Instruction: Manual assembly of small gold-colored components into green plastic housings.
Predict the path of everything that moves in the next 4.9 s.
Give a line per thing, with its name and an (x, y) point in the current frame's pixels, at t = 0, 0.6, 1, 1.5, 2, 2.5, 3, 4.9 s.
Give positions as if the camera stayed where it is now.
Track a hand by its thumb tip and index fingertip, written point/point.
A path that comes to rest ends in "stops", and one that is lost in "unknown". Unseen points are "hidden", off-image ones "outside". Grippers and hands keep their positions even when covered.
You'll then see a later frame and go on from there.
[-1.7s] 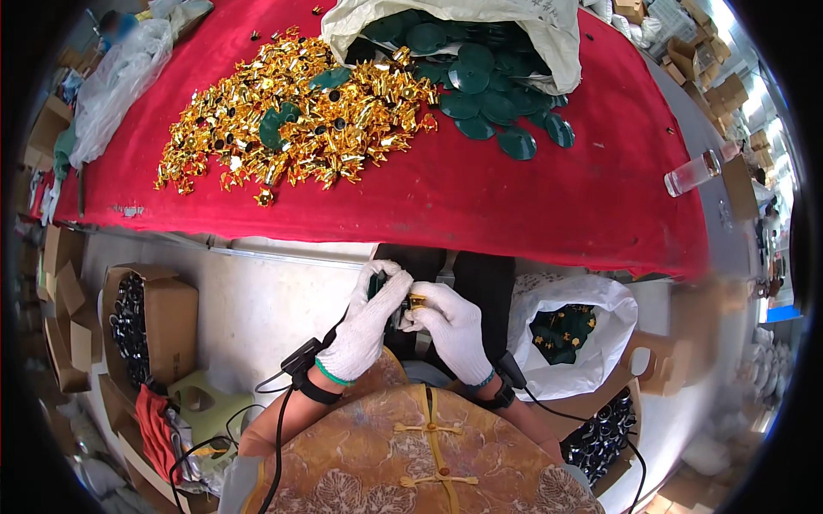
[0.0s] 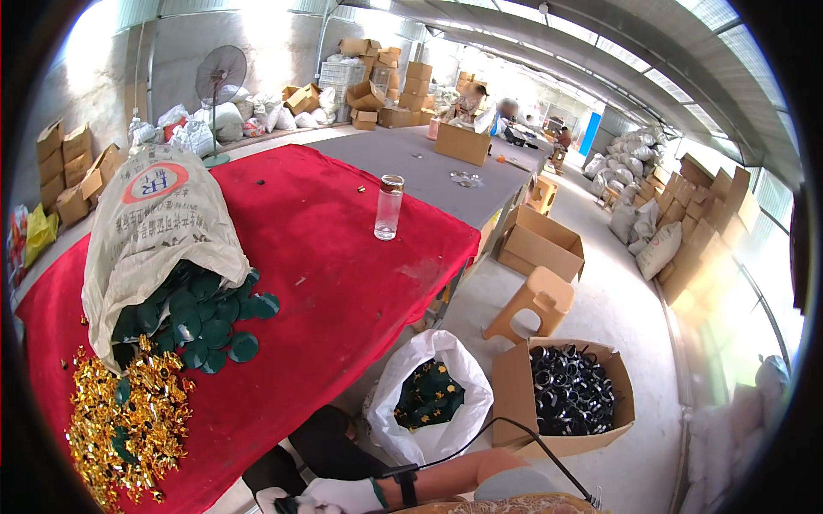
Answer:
left hand: (307, 495)/(289, 480) (282, 489)/(285, 485) (277, 481)/(287, 479) (300, 480)/(285, 470) (292, 479)/(290, 474) (284, 487)/(278, 478) outside (299, 505)/(291, 493)
right hand: (310, 505)/(321, 512) (295, 505)/(302, 502) (301, 507)/(297, 494) (300, 485)/(311, 500) (309, 502)/(311, 495) (292, 478)/(274, 467) unknown

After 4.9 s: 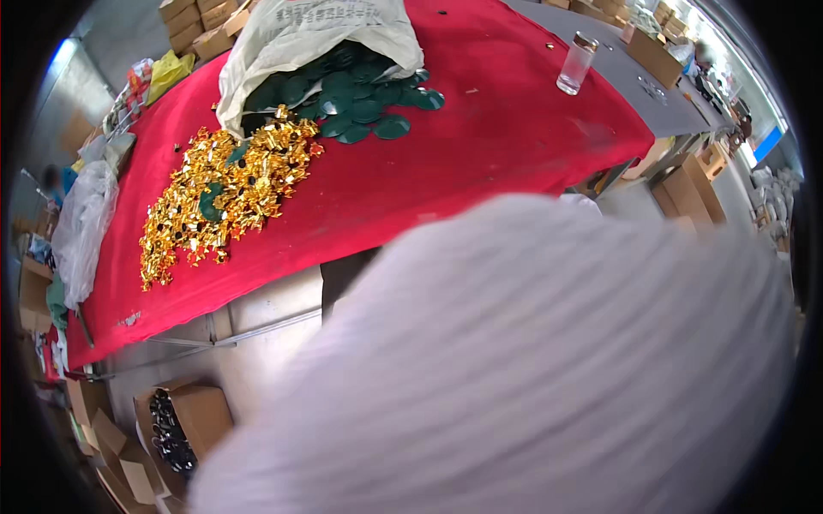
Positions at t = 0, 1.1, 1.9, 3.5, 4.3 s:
stack of green plastic discs: hidden (379, 313) (389, 328) (385, 297) (378, 289)
left hand: (362, 312)/(361, 297) (375, 281)/(387, 281) (392, 298)/(394, 298) (400, 291)/(391, 279) (396, 289)/(390, 278)

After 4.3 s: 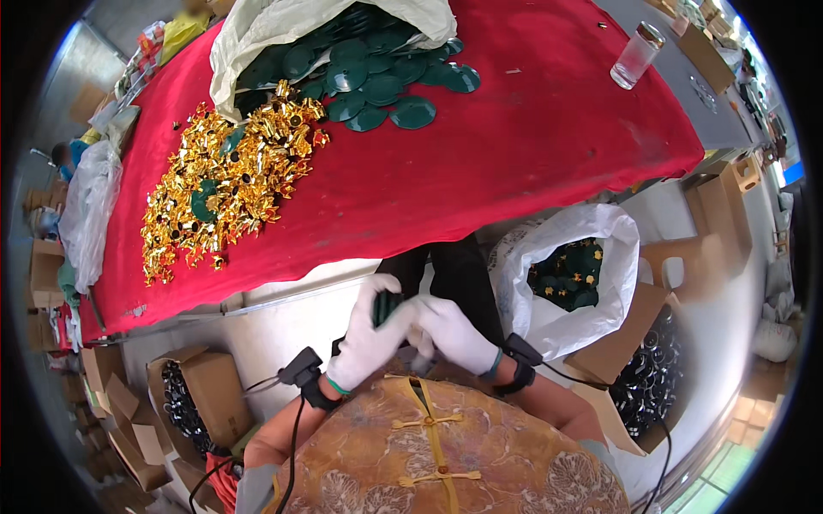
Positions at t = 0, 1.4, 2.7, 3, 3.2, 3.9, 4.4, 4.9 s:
stack of green plastic discs: (386, 307) (402, 296) (395, 307) (389, 312) (396, 315) (333, 294) (358, 304) (352, 296)
small gold component: hidden hidden hidden hidden hidden (351, 233) (390, 295) (382, 314)
left hand: (406, 309)/(399, 296) (416, 283)/(416, 283) (415, 298)/(414, 301) (414, 298)/(412, 299) (409, 298)/(406, 299) (300, 271)/(338, 260) (344, 271)/(365, 266) (359, 278)/(376, 277)
right hand: (408, 309)/(405, 312) (526, 299)/(534, 284) outside (458, 449)/(384, 451) (377, 372)/(357, 354) (357, 225)/(347, 221) (395, 289)/(379, 286) (394, 304)/(377, 296)

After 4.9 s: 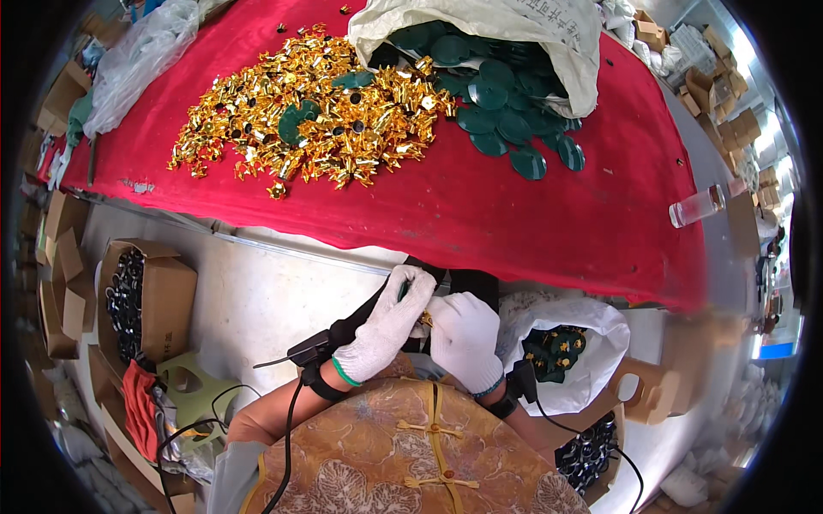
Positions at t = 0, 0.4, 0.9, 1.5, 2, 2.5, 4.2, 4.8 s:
stack of green plastic discs: (405, 290) (426, 298) (415, 299) (415, 298) (415, 305) hidden (410, 290) (428, 316)
left hand: (425, 278)/(433, 283) (449, 307)/(438, 286) (425, 273)/(435, 285) (434, 293)/(434, 292) (433, 308)/(431, 293) (420, 282)/(427, 292) (429, 287)/(434, 293) (446, 321)/(440, 291)
right hand: (438, 315)/(429, 301) (436, 312)/(432, 308) (420, 321)/(427, 297) (424, 328)/(419, 325) (418, 332)/(416, 342) (409, 322)/(409, 314) (411, 313)/(421, 296) (427, 318)/(424, 319)

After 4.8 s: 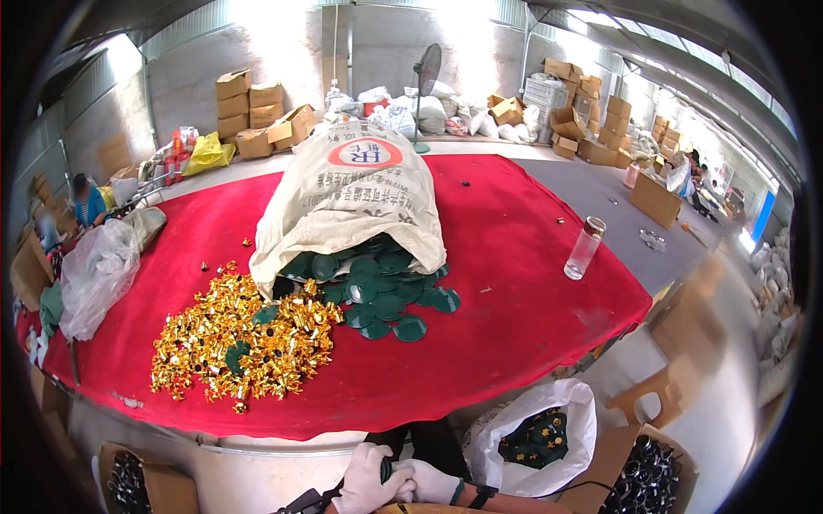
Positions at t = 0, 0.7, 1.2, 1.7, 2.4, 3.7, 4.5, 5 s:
stack of green plastic discs: (385, 469) (390, 458) (399, 456) (392, 450) (368, 459) (365, 459) (369, 464) (365, 473)
left hand: (401, 468)/(384, 449) (409, 457)/(388, 440) (414, 440)/(416, 449) (412, 447)/(402, 437) (386, 460)/(370, 440) (376, 453)/(366, 441) (387, 463)/(365, 441) (366, 451)/(377, 455)
right hand: (390, 472)/(387, 473) (388, 465)/(382, 473) (402, 469)/(403, 452) (406, 461)/(399, 468) (368, 446)/(367, 461) (368, 454)/(364, 465) (373, 476)/(365, 470) (377, 477)/(375, 464)

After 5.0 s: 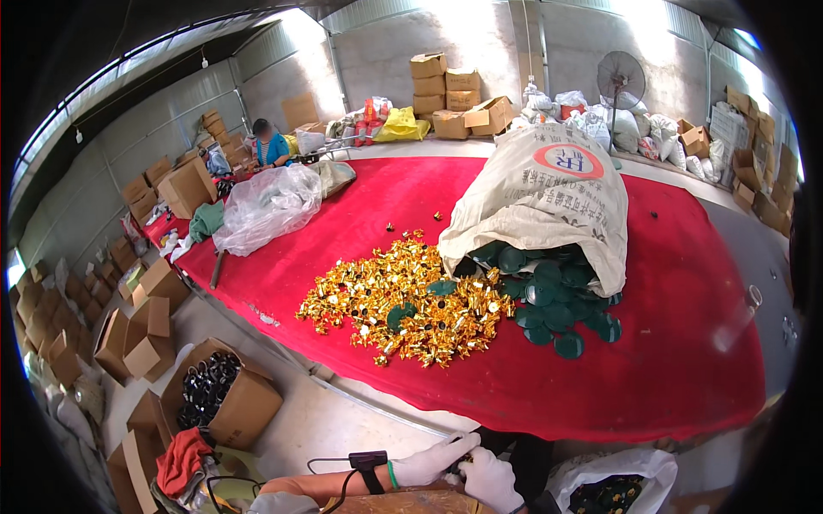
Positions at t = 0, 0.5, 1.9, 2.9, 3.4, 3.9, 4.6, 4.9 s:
stack of green plastic discs: (458, 460) (453, 456) (454, 437) (465, 462) (460, 450) (472, 457) (470, 464) (465, 451)
green plastic disc: (568, 344) (568, 344) (568, 344) (568, 344) (568, 344) (568, 344) (572, 345) (526, 381)
left hand: (473, 441)/(479, 449) (470, 431)/(477, 441) (472, 440)/(476, 435) (469, 474)/(482, 446) (471, 454)/(476, 450) (485, 461)/(488, 456) (478, 438)/(488, 450) (466, 421)/(483, 438)
right hand: (463, 468)/(470, 456) (457, 466)/(471, 447) (461, 459)/(471, 442) (460, 472)/(478, 463) (468, 466)/(472, 464) (477, 472)/(480, 469) (556, 362)/(580, 337) (513, 404)/(534, 372)

